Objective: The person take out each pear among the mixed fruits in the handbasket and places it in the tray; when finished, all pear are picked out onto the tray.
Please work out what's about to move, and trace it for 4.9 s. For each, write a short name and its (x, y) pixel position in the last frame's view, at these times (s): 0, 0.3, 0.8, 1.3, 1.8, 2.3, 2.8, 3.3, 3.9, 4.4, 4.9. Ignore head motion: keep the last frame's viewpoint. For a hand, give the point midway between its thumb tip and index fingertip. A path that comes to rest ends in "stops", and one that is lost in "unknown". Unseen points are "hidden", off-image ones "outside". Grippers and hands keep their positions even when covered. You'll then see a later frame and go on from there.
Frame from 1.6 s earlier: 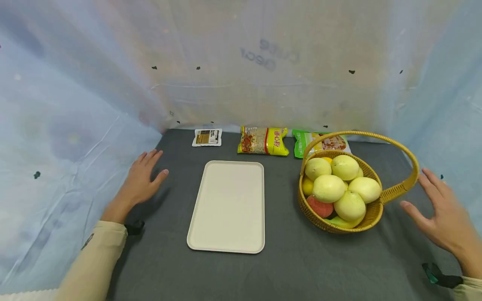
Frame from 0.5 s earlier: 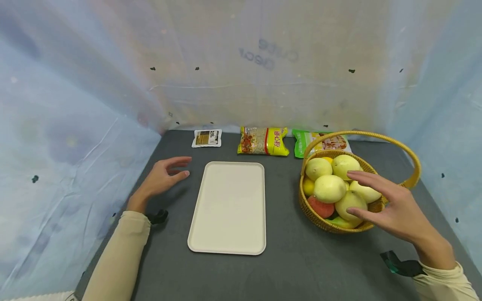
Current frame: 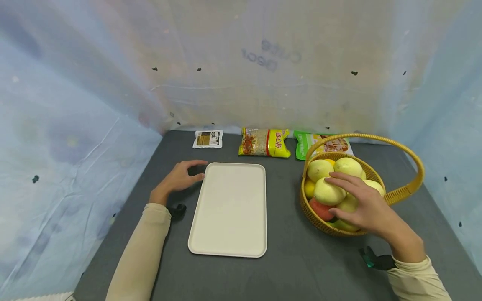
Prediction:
pale yellow-green pear: (329, 191) (328, 190) (324, 184) (288, 164) (242, 153) (222, 162) (221, 170) stops
right hand: (326, 197) (325, 194) (323, 187) (286, 166) (239, 153) (218, 161) (217, 169) (216, 169) (243, 192) (324, 205) (357, 210)

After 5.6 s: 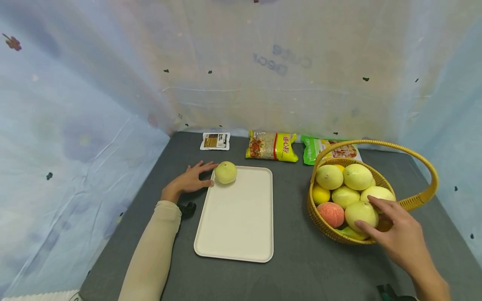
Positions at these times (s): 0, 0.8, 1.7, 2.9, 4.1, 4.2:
pale yellow-green pear: (361, 216) (354, 211) (277, 181) (247, 173) stops
right hand: (360, 212) (352, 211) (273, 180) (243, 171) (306, 200) (316, 201)

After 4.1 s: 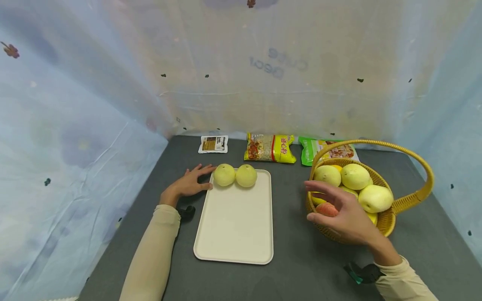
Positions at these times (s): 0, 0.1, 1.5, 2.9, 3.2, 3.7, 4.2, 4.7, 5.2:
pale yellow-green pear: (376, 199) (376, 199) (372, 198) (368, 210) (362, 211) (327, 212) (295, 204) (260, 197) (235, 191)
right hand: (304, 201) (315, 202) (370, 195) (360, 207) (356, 208) (323, 213) (289, 204) (255, 197) (230, 192)

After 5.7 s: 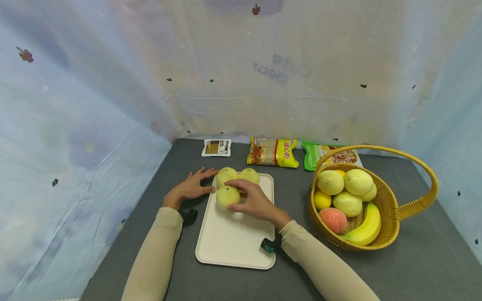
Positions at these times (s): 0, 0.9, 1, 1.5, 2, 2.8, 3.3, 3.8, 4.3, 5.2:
pale yellow-green pear: (359, 182) (359, 182) (359, 182) (359, 182) (359, 182) (358, 183) (343, 191) (289, 191) (262, 192) (250, 200)
right hand: (222, 197) (230, 200) (237, 204) (303, 203) (354, 182) (353, 181) (343, 191) (289, 191) (260, 191) (246, 198)

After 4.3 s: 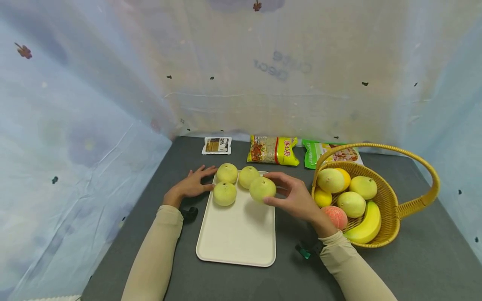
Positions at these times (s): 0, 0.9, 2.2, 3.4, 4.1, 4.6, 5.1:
pale yellow-green pear: (263, 190) (250, 198) stops
pale yellow-green pear: (331, 181) (331, 181) (331, 181) (331, 181) (332, 179) (300, 200) (251, 215)
right hand: (261, 189) (246, 196) (307, 203) (326, 178) (328, 180) (299, 199) (250, 214)

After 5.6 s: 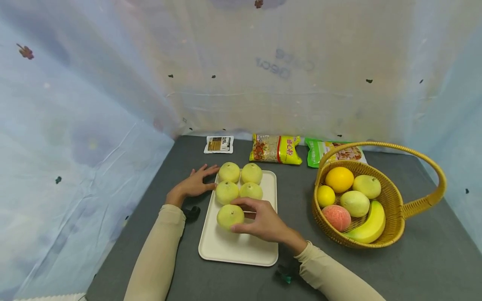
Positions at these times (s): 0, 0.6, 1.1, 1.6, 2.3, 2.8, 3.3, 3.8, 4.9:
pale yellow-green pear: (355, 204) (355, 204) (355, 204) (355, 204) (355, 204) (355, 204) (356, 205) (354, 208) (342, 198)
right hand: (227, 218) (219, 219) (219, 216) (248, 214) (335, 197) (344, 200) (350, 205) (348, 208) (337, 199)

